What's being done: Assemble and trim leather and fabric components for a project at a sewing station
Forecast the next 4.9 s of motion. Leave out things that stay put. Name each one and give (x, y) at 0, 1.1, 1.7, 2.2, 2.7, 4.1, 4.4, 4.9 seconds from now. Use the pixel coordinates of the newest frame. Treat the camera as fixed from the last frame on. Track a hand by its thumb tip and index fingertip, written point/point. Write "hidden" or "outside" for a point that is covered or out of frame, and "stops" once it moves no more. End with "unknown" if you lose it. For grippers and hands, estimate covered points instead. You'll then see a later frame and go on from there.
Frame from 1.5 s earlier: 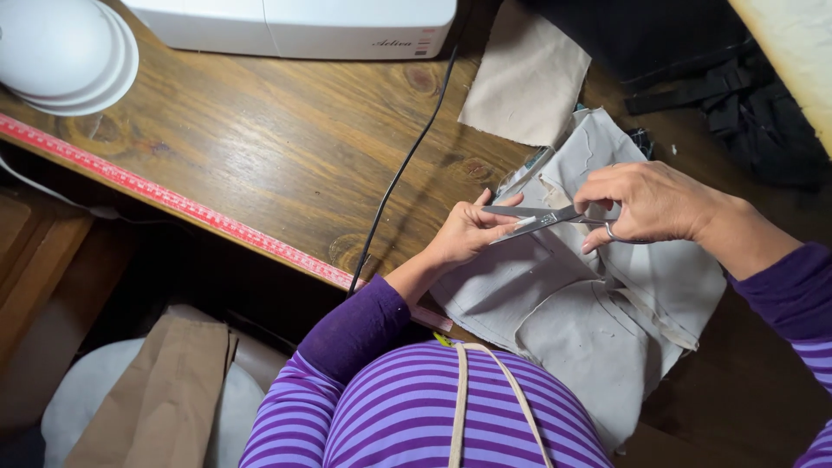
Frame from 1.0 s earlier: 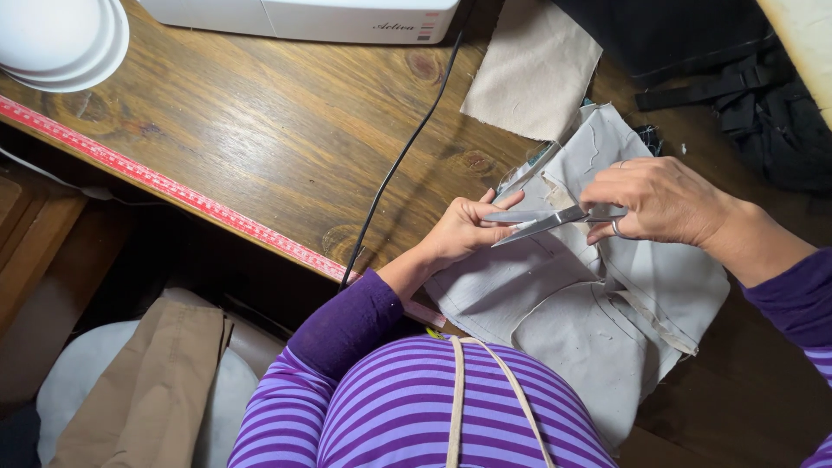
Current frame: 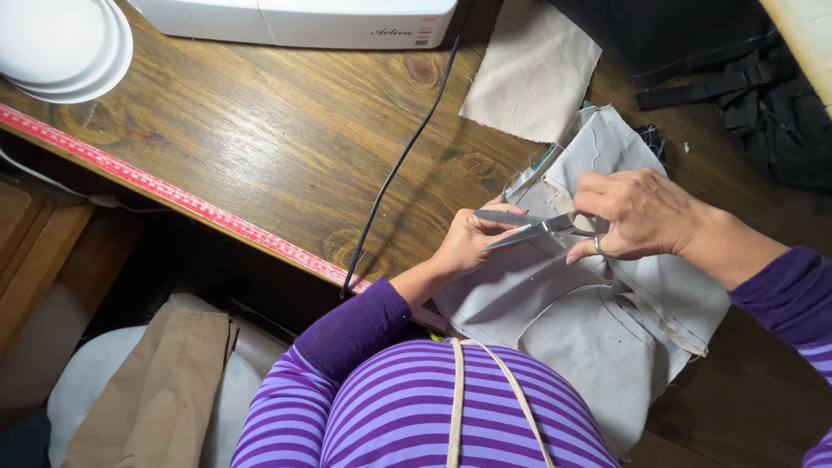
metal scissors: (553, 224) (557, 236) (547, 236) (606, 231) (689, 413) (738, 402) stops
folded off-white canvas strip: (546, 312) (551, 319) (554, 317) (554, 319) (580, 326) (580, 326) (580, 326) (593, 340)
left hand: (522, 231)/(526, 234) (522, 254)/(518, 243) (523, 256)/(518, 246) (525, 240)/(523, 225) (525, 359)/(567, 311) (561, 370)/(600, 324) (591, 346)/(629, 283) (597, 399)/(603, 408)
right hand: (569, 266)/(589, 218) (577, 270)/(598, 229) (566, 271)/(583, 229) (586, 264)/(619, 255) (651, 410)/(667, 422) (727, 430)/(741, 418) (736, 392)/(750, 379) (701, 406)/(682, 392)

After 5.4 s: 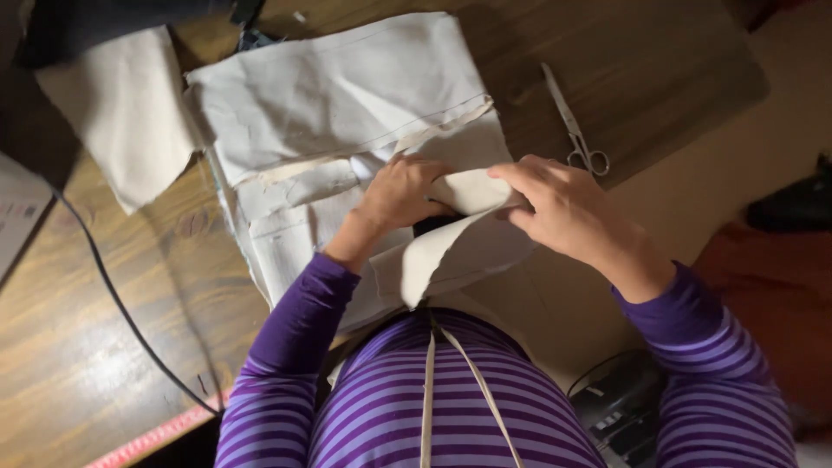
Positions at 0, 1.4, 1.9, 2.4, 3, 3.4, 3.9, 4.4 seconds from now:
folded off-white canvas strip: (403, 234) (416, 241) (397, 219) (407, 222) (403, 215) (402, 214) (394, 225) (399, 226)
left hand: (452, 209)/(450, 171) (473, 185)/(483, 185) (434, 149)/(439, 142) (499, 129)/(474, 123) (493, 214)/(497, 201) (489, 219)/(508, 185) (488, 176)/(496, 154) (447, 168)/(438, 165)
right hand: (510, 212)/(494, 175) (513, 243)/(521, 236) (509, 220)/(517, 214) (521, 225)/(519, 222) (519, 224)/(524, 221) (515, 223)/(517, 217) (508, 228)/(517, 227) (520, 223)/(528, 229)

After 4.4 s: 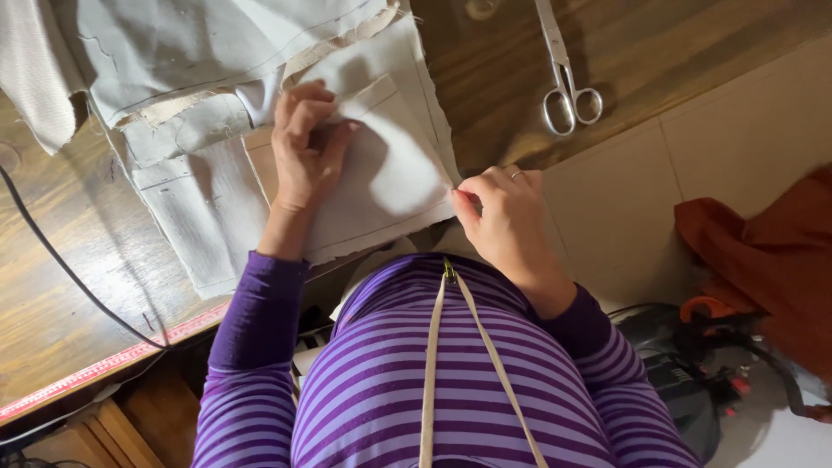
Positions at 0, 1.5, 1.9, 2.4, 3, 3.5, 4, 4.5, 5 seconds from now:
folded off-white canvas strip: (312, 185) (292, 193) (296, 191) (303, 191) (286, 190) (306, 190) (311, 193) (316, 190) (323, 188)
left hand: (350, 117)/(332, 115) (434, 218)/(450, 200) (436, 224)/(433, 159) (424, 166)/(414, 162) (410, 162)/(351, 86) (416, 125)/(384, 91) (423, 94)/(403, 83) (442, 101)/(413, 82) (437, 98)/(403, 92)
right hand: (456, 190)/(466, 199) (384, 103)/(412, 81) (415, 106)/(410, 86) (415, 111)/(410, 94) (418, 158)/(422, 151) (422, 197)/(421, 179) (410, 237)/(418, 201) (412, 234)/(417, 199) (449, 215)/(450, 201)

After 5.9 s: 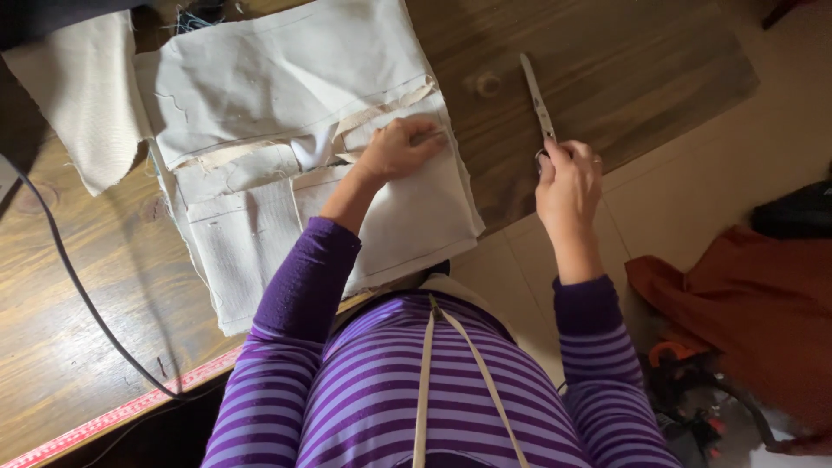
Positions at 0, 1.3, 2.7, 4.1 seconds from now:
metal scissors: (545, 125) (419, 144) (460, 157) (491, 88)
left hand: (445, 142)/(442, 134) (428, 149)/(440, 144) (433, 144)/(438, 131) (304, 307)/(243, 253)
right hand: (544, 161)/(548, 145) (434, 193)/(464, 159) (458, 195)/(489, 170) (521, 99)/(523, 80)

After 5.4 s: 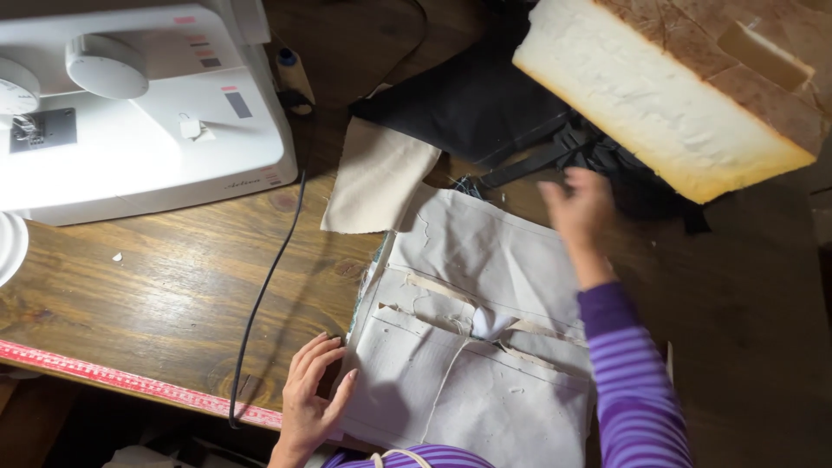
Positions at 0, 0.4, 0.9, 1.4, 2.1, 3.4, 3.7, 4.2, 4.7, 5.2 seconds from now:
folded off-white canvas strip: (462, 390) (462, 390) (462, 390) (462, 390) (449, 405) (433, 452) stops
black fabric piece: (468, 104) (454, 76) (583, 224) (720, 381) (645, 370) (503, 342) (507, 339) (492, 359) (481, 367) (473, 384)
left hand: (352, 373)/(344, 353) (342, 367)/(335, 348) (361, 377)/(345, 350) (376, 368)/(359, 321) outside (418, 263)/(422, 283) (433, 259)/(433, 249) (431, 253)/(434, 254) (452, 276)/(462, 281) (459, 293)/(472, 296)
right hand: (549, 185)/(569, 172) (514, 68)/(504, 51) unknown

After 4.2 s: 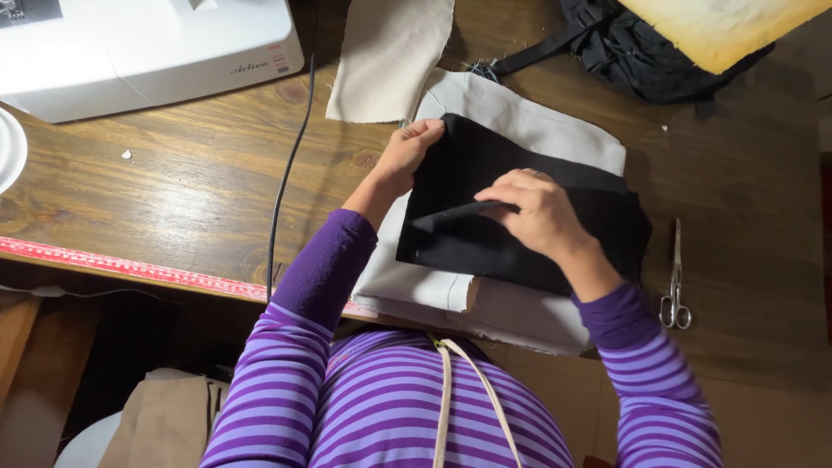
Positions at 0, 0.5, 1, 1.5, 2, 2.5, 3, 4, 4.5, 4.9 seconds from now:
black fabric piece: (514, 214) (510, 205) (507, 212) (514, 224) (567, 233) (577, 233) (551, 239) (538, 228) stops
left hand: (445, 127)/(448, 130) (477, 122)/(486, 129) (488, 129)/(499, 135) (523, 177)/(527, 148) (566, 187)/(583, 178) (555, 272)/(557, 269) (541, 290)/(543, 268) (523, 241)/(543, 229) (510, 203)/(521, 212) (521, 200)/(532, 207)
right hand: (487, 204)/(479, 195) (495, 141)/(507, 134) (492, 146)/(505, 117) (529, 157)/(539, 143) (593, 176)/(592, 167) (605, 254)/(607, 258) (567, 255)/(584, 269) (566, 239)/(587, 239) (545, 215)/(556, 220) (535, 218)/(549, 222)

